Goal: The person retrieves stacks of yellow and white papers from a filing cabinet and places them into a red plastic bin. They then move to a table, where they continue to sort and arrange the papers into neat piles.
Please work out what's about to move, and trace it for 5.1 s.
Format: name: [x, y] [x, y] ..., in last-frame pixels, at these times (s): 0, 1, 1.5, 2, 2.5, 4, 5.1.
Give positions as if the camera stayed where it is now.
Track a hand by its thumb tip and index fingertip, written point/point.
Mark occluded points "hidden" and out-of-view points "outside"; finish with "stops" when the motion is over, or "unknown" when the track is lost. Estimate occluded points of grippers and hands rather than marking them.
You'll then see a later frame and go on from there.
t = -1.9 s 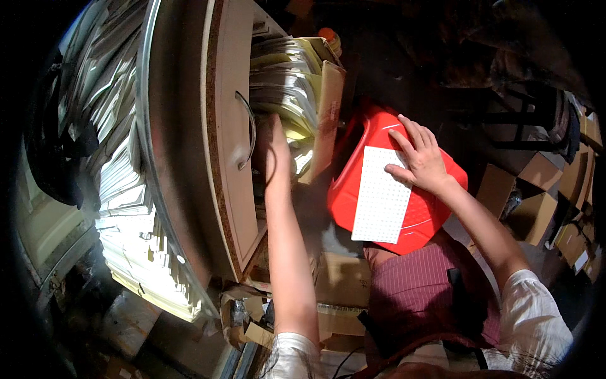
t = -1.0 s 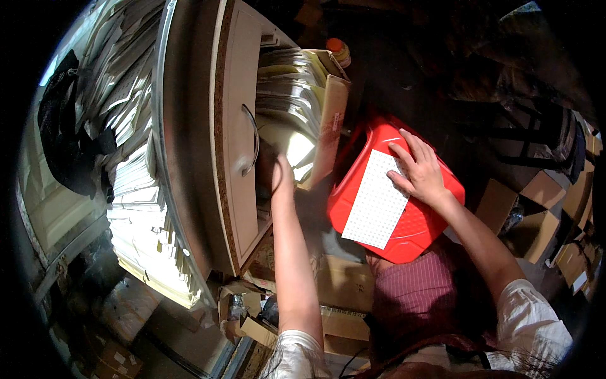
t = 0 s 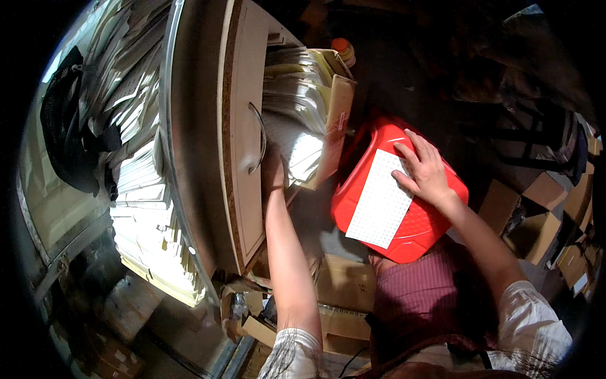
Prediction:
rubber-banded white paper bundle: hidden hidden hidden hidden hidden [323, 146] [396, 151]
yellow-backed sticker sheet stack: hidden hidden hidden hidden hidden [311, 174] [303, 160]
left hand: [280, 144]/[269, 137] [262, 132]/[265, 125] [266, 144]/[254, 138] [276, 153]/[273, 149] [282, 144]/[276, 134] [278, 141]/[292, 145] [277, 143]/[274, 140]
right hand: [397, 172]/[400, 145] [393, 171]/[397, 143] [396, 163]/[396, 139] [290, 152]/[292, 138] [296, 147]/[295, 130] [373, 189]/[367, 163] [425, 179]/[424, 165]

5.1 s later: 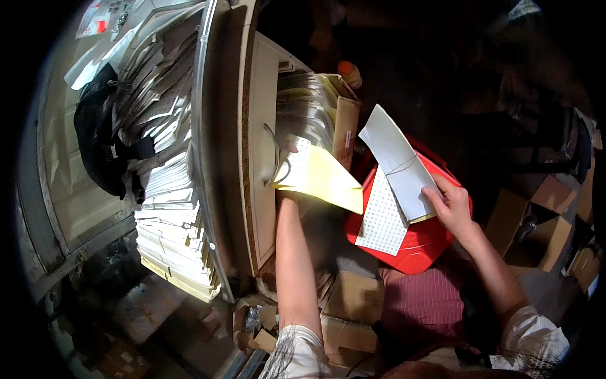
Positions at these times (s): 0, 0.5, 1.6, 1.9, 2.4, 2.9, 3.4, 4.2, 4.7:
rubber-banded white paper bundle: [400, 165] [405, 157] [418, 155] [409, 158] [426, 152] [419, 142] [421, 145] [436, 139] [418, 136]
yellow-backed sticker sheet stack: [317, 175] [310, 166] [326, 158] [317, 164] [310, 157] hidden hidden hidden hidden
left hand: [293, 160]/[291, 157] [288, 162]/[283, 159] [304, 141]/[294, 138] [294, 139]/[282, 134] [297, 141]/[288, 141] [297, 160]/[288, 153] [300, 117]/[282, 117] [275, 132]/[271, 125] [281, 145]/[278, 136]
right hand: [427, 190]/[427, 177] [432, 181]/[437, 166] [440, 177]/[446, 160] [436, 178]/[438, 164] [452, 176]/[454, 159] [450, 166]/[450, 149] [451, 167]/[452, 152] [464, 163]/[465, 145] [451, 159]/[450, 141]

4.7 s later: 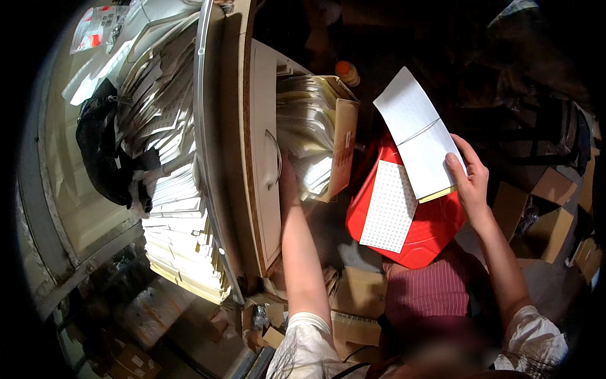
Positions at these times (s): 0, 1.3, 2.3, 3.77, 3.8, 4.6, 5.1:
rubber-banded white paper bundle: [418, 134] [320, 158] hidden hidden hidden hidden hidden
left hand: [283, 147]/[280, 137] [290, 129]/[286, 127] [283, 172]/[279, 164] [279, 163]/[273, 150] [279, 163]/[272, 150] [286, 146]/[289, 144] [259, 152]/[267, 147]
right hand: [451, 156]/[450, 138] [308, 189]/[314, 173] [300, 188]/[303, 174] [302, 183]/[307, 171] [302, 182]/[305, 170] [305, 191]/[309, 182] [291, 195]/[295, 185]

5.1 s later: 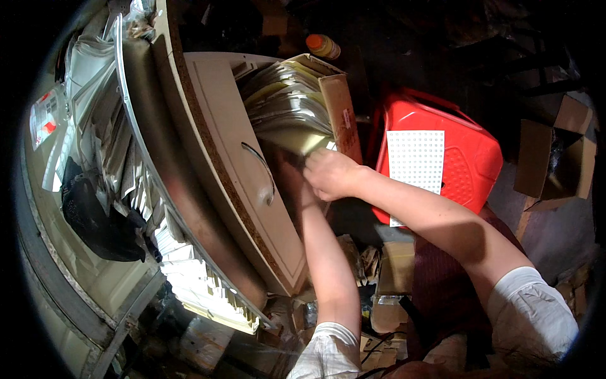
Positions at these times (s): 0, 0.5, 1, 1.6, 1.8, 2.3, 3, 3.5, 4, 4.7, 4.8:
small white paper stack: hidden hidden [313, 171] [313, 171] [313, 171] [313, 171] [313, 171] [313, 171] [309, 180] [287, 129] [295, 123]
left hand: [275, 149]/[281, 141] [279, 172]/[285, 161] [281, 182]/[286, 170] [291, 192]/[297, 180] [298, 188]/[305, 178] [306, 188]/[311, 176] [361, 195]/[370, 190] [334, 181]/[329, 198] [314, 184]/[309, 178] [325, 135]/[315, 112] [332, 130]/[325, 106]
right hand: [316, 186]/[318, 175] [332, 165]/[333, 157] [326, 135]/[313, 122] [336, 137]/[307, 121] [331, 128]/[309, 121] [326, 152]/[317, 122] [323, 153]/[316, 124] [315, 152]/[317, 134] [324, 164]/[318, 143] [331, 150]/[337, 144] [342, 145]/[345, 138]

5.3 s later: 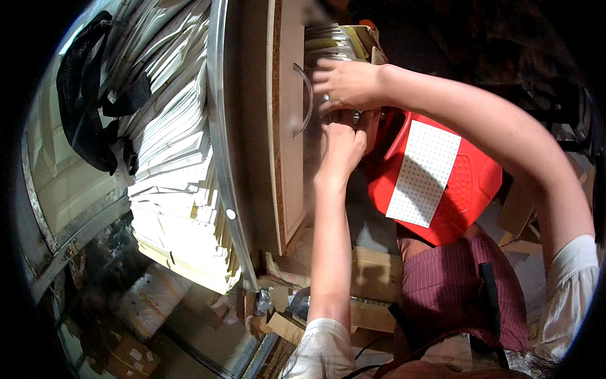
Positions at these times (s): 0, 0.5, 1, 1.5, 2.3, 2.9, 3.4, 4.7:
small white paper stack: [331, 95] [331, 51] [333, 111] [318, 110] hidden hidden hidden hidden
left hand: [363, 121]/[353, 104] [355, 134]/[330, 112] [354, 148]/[339, 128] [325, 146]/[326, 137] [309, 136]/[297, 118] [302, 107]/[297, 97] [301, 122]/[287, 109] [318, 116]/[293, 102]
right hand: [341, 105]/[317, 113] [355, 73]/[338, 63] [319, 128]/[317, 115] [319, 126]/[327, 127] [346, 136]/[338, 126] [338, 151]/[329, 133] [341, 146]/[327, 121] [334, 101]/[331, 93]

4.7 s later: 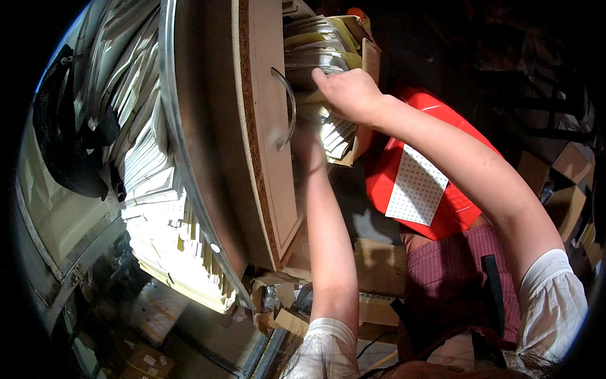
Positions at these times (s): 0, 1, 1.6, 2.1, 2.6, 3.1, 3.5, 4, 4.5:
single sticker sheet with yellow end: hidden hidden hidden hidden [357, 167] [351, 157] [396, 145] [463, 204] [433, 170]
rubber-banded sticker sheet bundle with yellow end: hidden hidden hidden hidden [311, 108] [312, 107] [313, 108] [343, 176] [383, 233]
left hand: [316, 111]/[289, 96] [318, 110]/[286, 94] [314, 109]/[284, 97] [313, 102]/[296, 99] [308, 108]/[293, 104] [307, 108]/[292, 103] [296, 109]/[295, 101] [324, 198]/[327, 181] [365, 232]/[367, 214]
right hand: [333, 94]/[330, 85] [335, 107]/[332, 102] [332, 103]/[329, 93] [323, 145]/[327, 137] [400, 233]/[399, 226] [405, 209]/[406, 202] [472, 182]/[477, 174] [510, 234]/[516, 233] [425, 227]/[425, 216]

